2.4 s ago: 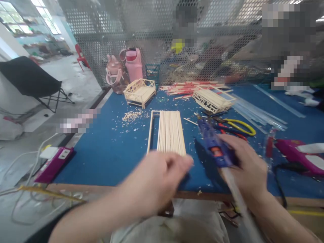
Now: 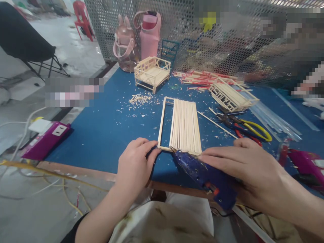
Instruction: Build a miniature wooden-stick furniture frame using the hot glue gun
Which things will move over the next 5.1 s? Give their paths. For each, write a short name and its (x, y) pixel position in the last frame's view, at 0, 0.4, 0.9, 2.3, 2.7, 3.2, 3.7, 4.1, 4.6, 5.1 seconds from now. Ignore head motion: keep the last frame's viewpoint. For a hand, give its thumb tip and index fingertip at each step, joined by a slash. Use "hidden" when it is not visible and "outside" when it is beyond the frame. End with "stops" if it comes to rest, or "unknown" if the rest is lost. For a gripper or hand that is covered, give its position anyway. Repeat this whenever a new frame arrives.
blue hot glue gun: (209, 179) (222, 187) (210, 90) (194, 89) (237, 83) (233, 81) (248, 89) stops
rectangular slatted wooden-stick frame: (180, 126) (180, 126) (179, 126) (178, 124) (178, 124) (176, 125) (207, 99) (212, 118) (203, 115) (199, 113)
left hand: (156, 147)/(157, 145) (156, 149)/(158, 146) (150, 96)/(153, 94) (161, 107)/(160, 102) (163, 108)/(160, 104) (165, 111)/(161, 104) (195, 96)/(210, 83) (198, 109)/(211, 95) (217, 141)/(235, 143) (226, 134)/(218, 135)
right hand: (219, 171)/(199, 163) (237, 175)/(210, 169) (217, 91)/(226, 111) (196, 90)/(193, 92) (233, 84)/(241, 79) (230, 79)/(234, 72) (219, 128)/(217, 116) (215, 144)/(213, 134) (218, 141)/(213, 144) (216, 144)/(210, 145)

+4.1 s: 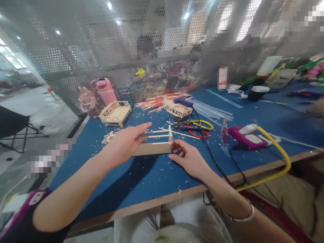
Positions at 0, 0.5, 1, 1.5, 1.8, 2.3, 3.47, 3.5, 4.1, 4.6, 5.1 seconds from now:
rectangular slatted wooden-stick frame: (149, 142) (142, 143) (142, 142) (143, 143) (154, 142) (150, 138) (145, 138) (145, 138) (147, 139) (152, 139) (152, 155)
left hand: (144, 138)/(150, 124) (161, 155)/(170, 152) (167, 147)/(167, 149) (166, 154)/(167, 149) (122, 156)/(118, 150) (130, 146)/(135, 144) (129, 147)/(134, 144) (129, 147)/(134, 144) (129, 148)/(135, 144) (128, 147)/(135, 147) (130, 151)/(129, 155)
right hand: (170, 155)/(168, 147) (172, 152)/(170, 155) (173, 154)/(169, 157) (175, 152)/(172, 154) (178, 146)/(177, 147) (170, 150)/(171, 153) (130, 144)/(129, 145) (129, 144)/(129, 145) (130, 145)/(130, 148) (130, 146)/(129, 148) (184, 145)/(182, 144)

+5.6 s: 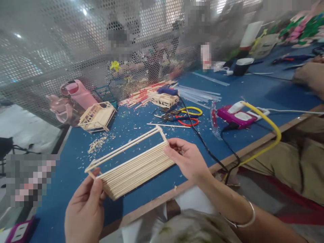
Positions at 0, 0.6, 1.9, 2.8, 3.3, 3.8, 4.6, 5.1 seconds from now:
rectangular slatted wooden-stick frame: (133, 164) (133, 165) (143, 159) (145, 161) (146, 161) (143, 161) (140, 167) (134, 162)
left hand: (102, 175)/(100, 171) (121, 175)/(116, 169) (99, 180)/(104, 173) (99, 193)/(104, 183) (119, 195)/(110, 187) (116, 194)/(115, 183) (120, 176)/(112, 165) (115, 145)/(118, 130)
right hand: (165, 148)/(162, 147) (162, 160)/(159, 155) (163, 148)/(165, 152) (176, 159)/(177, 161) (179, 188)/(175, 185) (192, 155)/(190, 151) (176, 156)/(161, 147) (157, 216)/(133, 219)

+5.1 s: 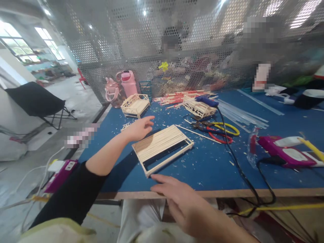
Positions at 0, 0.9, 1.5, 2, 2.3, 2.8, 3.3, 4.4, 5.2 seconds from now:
long thin wooden stick: (198, 134) (198, 134) (198, 134) (194, 132) (199, 126) (162, 157) (161, 157) (174, 165) (164, 163)
left hand: (148, 129)/(152, 118) (135, 143)/(137, 145) (139, 146)/(130, 140) (130, 150)/(127, 147) (137, 169)/(130, 155) (140, 165)/(138, 155) (137, 161)/(137, 153) (149, 174)/(154, 171) (135, 169)/(135, 161)
right hand: (174, 198)/(153, 190) (195, 161)/(192, 160) (190, 144)/(190, 147) (205, 134)/(200, 139) (205, 134)/(202, 137) (182, 158)/(177, 158) (179, 157)/(177, 159) (224, 153)/(218, 141) (195, 163)/(190, 164)

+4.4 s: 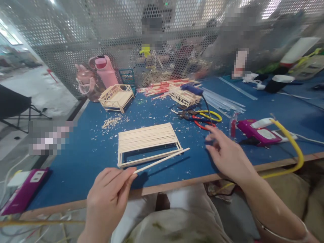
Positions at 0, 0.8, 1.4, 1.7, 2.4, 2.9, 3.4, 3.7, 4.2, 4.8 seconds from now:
long thin wooden stick: (159, 161) (148, 161) (147, 151) (148, 149) (149, 147) (148, 147) (149, 150) (149, 148) (154, 169) (161, 173)
left hand: (133, 175)/(138, 171) (116, 172)/(117, 163) (118, 156)/(119, 157) (119, 155)/(118, 156) (118, 155)/(117, 157) (120, 154)/(118, 157) (118, 154)/(119, 156) (116, 154)/(115, 154) (138, 183)/(140, 175) (161, 170)/(167, 184)
right hand: (208, 141)/(202, 131) (181, 155)/(177, 157) (175, 143)/(175, 146) (179, 142)/(176, 144) (176, 142)/(179, 141) (174, 141)/(176, 141) (173, 144)/(176, 144) (176, 141)/(179, 144) (184, 157)/(184, 166) (193, 121)/(190, 115)

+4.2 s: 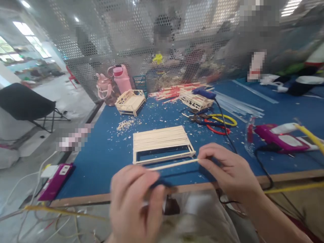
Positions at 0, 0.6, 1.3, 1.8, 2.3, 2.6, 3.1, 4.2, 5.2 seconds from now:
long thin wooden stick: (170, 165) (175, 171) (175, 162) (212, 195) (176, 162) (177, 166) (180, 165) (176, 167) (174, 149)
blue-handled cutting pliers: (199, 119) (203, 118) (230, 100) (213, 160) (206, 173) (200, 175) (198, 177) (214, 160) (204, 136)
left hand: (156, 177)/(159, 169) (176, 168)/(181, 182) (175, 162)/(184, 178) (212, 195)/(200, 216) (176, 163)/(181, 178) (179, 167)/(177, 190) (180, 169)/(179, 190) (176, 167)/(184, 171) (118, 158)/(122, 153)
right hand: (198, 157)/(198, 166) (206, 123)/(202, 117) (244, 122)/(241, 126) (223, 202)/(199, 178) (220, 192)/(197, 160) (220, 195)/(193, 159) (219, 194)/(192, 160) (217, 176)/(205, 168) (199, 149)/(196, 153)

